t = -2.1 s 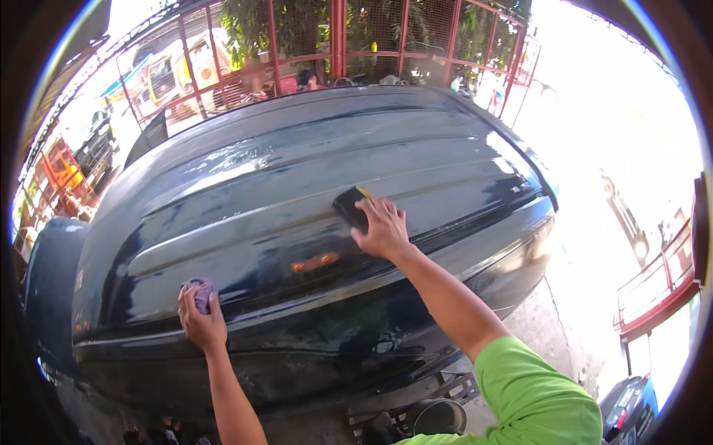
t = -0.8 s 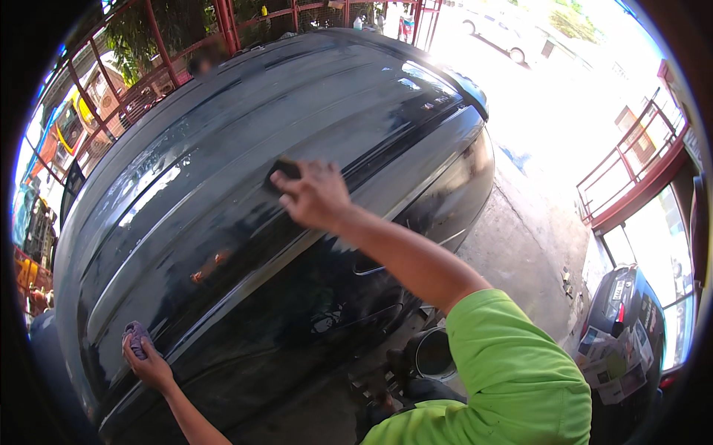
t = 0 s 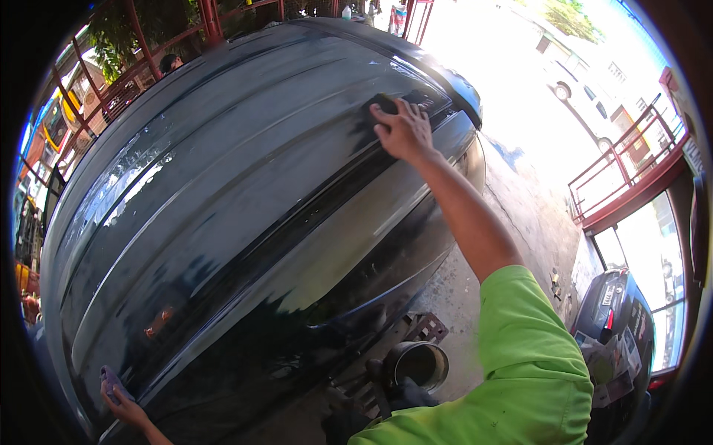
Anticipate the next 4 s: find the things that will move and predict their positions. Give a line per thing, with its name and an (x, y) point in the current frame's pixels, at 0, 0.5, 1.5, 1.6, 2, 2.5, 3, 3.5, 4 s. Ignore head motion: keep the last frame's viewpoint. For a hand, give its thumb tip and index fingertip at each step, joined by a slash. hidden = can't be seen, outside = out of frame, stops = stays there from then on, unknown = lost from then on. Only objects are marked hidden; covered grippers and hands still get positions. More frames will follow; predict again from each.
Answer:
black sanding block: (383, 109) (182, 240) (148, 265) (130, 299) (149, 271) (166, 259) (163, 257) (187, 221) (163, 248)
right hand: (362, 136)/(356, 115) (206, 252)/(191, 237) (178, 269)/(144, 266) (163, 286)/(134, 294) (186, 268)/(153, 272) (192, 264)/(159, 274) (185, 272)/(156, 275) (200, 243)/(171, 233) (180, 265)/(156, 259)

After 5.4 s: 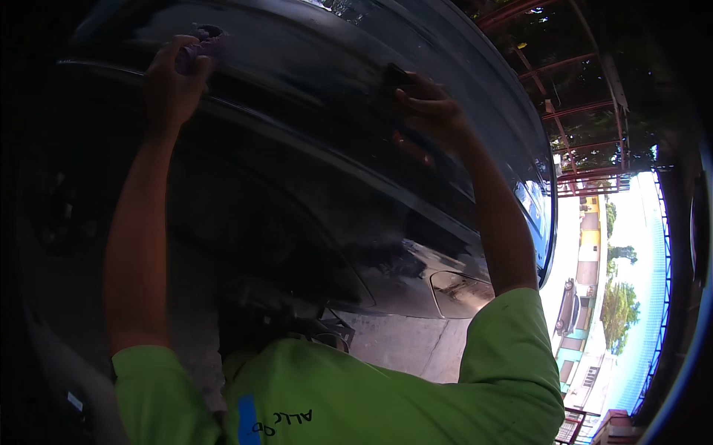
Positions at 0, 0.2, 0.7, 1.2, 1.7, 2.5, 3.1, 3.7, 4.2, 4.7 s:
black sanding block: (398, 87) (419, 102) (386, 62) (321, 31) (324, 63) (278, 54) (372, 101) (329, 87) (287, 80) hidden
crumpled purple rag: (200, 47) (205, 49) (201, 46) (199, 47) (198, 47) (190, 54) (193, 87) (192, 87) (193, 88) hidden
left hand: (204, 52)/(196, 37) (205, 59)/(194, 46) (201, 55)/(192, 41) (200, 53)/(191, 38) (198, 55)/(189, 40) (190, 56)/(182, 43) (190, 62)/(188, 51) (180, 62)/(181, 51) (190, 58)/(191, 48) (181, 49)/(183, 41)
right hand: (413, 131)/(407, 103) (415, 133)/(409, 102) (400, 111)/(392, 81) (343, 79)/(325, 55) (353, 93)/(326, 72) (319, 85)/(290, 76) (369, 111)/(345, 109) (349, 103)/(323, 97) (331, 79)/(294, 48) (310, 79)/(270, 46)

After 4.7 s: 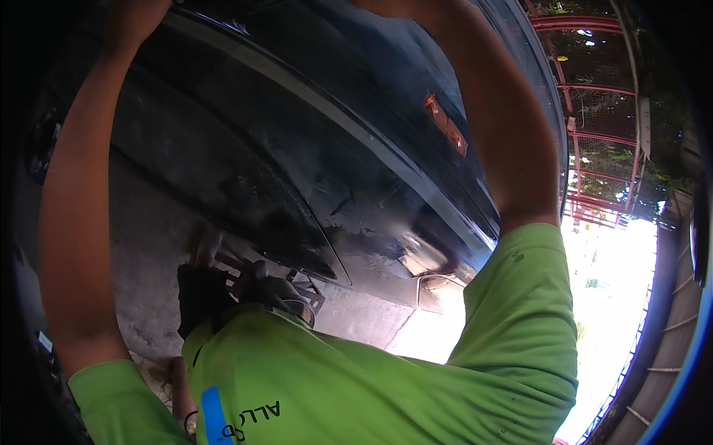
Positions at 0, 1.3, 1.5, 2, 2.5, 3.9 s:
black sanding block: hidden hidden outside hidden (518, 140) (468, 98)
right hand: (337, 3)/outside outside (371, 26)/outside unknown

